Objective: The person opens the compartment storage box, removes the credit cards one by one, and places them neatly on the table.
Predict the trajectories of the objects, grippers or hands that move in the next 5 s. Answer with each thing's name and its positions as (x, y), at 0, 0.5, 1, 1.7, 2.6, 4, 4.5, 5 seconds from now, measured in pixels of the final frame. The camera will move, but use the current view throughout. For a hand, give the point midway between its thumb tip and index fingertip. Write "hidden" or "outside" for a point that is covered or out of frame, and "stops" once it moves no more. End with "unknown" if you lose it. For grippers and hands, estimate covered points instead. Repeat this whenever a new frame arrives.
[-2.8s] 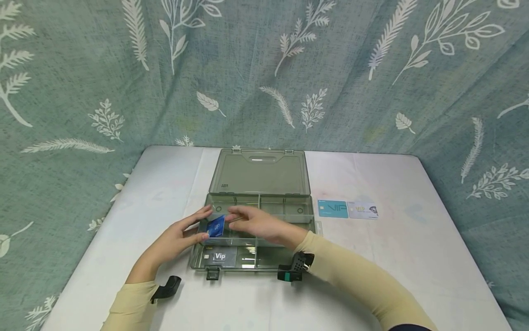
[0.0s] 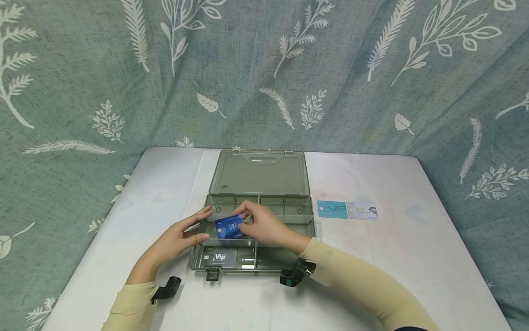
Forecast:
dark blue VIP card: (230, 227) (244, 227) (256, 226) (272, 223) (305, 218) (340, 225) (337, 228) (336, 228)
right hand: (227, 221) (241, 220) (254, 221) (270, 217) (304, 212) (339, 219) (334, 223) (331, 224)

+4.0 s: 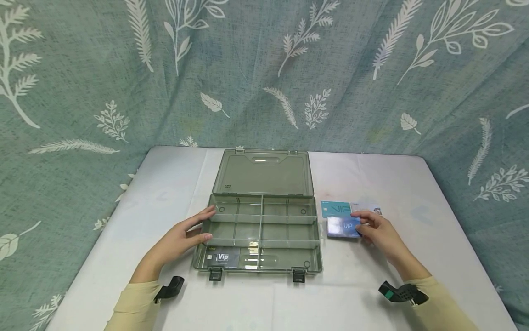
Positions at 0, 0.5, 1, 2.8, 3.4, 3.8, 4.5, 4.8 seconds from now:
right hand: (343, 220) (337, 224) (335, 224) (338, 224) (335, 222) (327, 222) (304, 225) (299, 225)

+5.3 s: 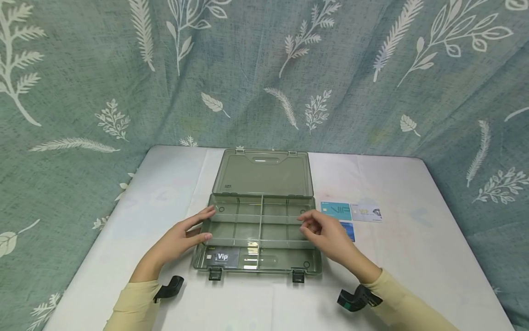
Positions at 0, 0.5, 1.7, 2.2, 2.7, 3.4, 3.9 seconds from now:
right hand: (288, 225) (272, 226) (235, 237) (223, 249) stops

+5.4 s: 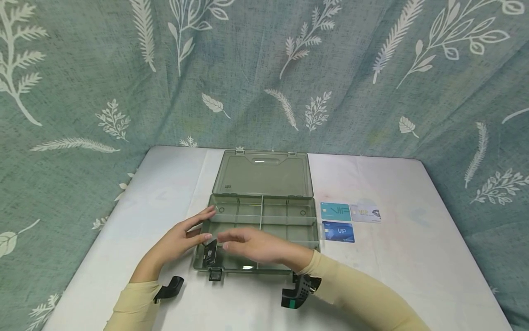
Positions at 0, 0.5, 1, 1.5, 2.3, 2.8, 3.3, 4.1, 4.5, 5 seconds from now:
black VIP card: (210, 253) (213, 253) (212, 253) (214, 254) (218, 254) (225, 253) (235, 252) (251, 249) (261, 244) (277, 241)
right hand: (210, 241) (204, 243) (203, 247) (208, 247) (213, 248) (221, 247) (231, 244) (249, 241) (260, 236) (276, 232)

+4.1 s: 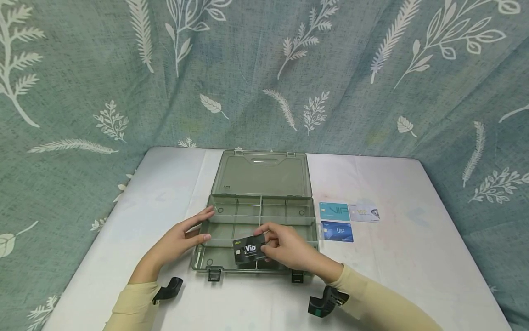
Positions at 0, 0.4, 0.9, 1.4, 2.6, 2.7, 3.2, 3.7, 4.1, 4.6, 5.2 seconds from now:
black VIP card: (250, 249) (260, 244) (275, 241) (290, 238) (328, 232) (331, 231) (348, 229) (362, 229) (369, 230) (370, 232) hidden
right hand: (248, 241) (258, 236) (274, 232) (289, 229) (327, 224) (330, 223) (347, 220) (361, 222) (367, 223) (365, 225) unknown

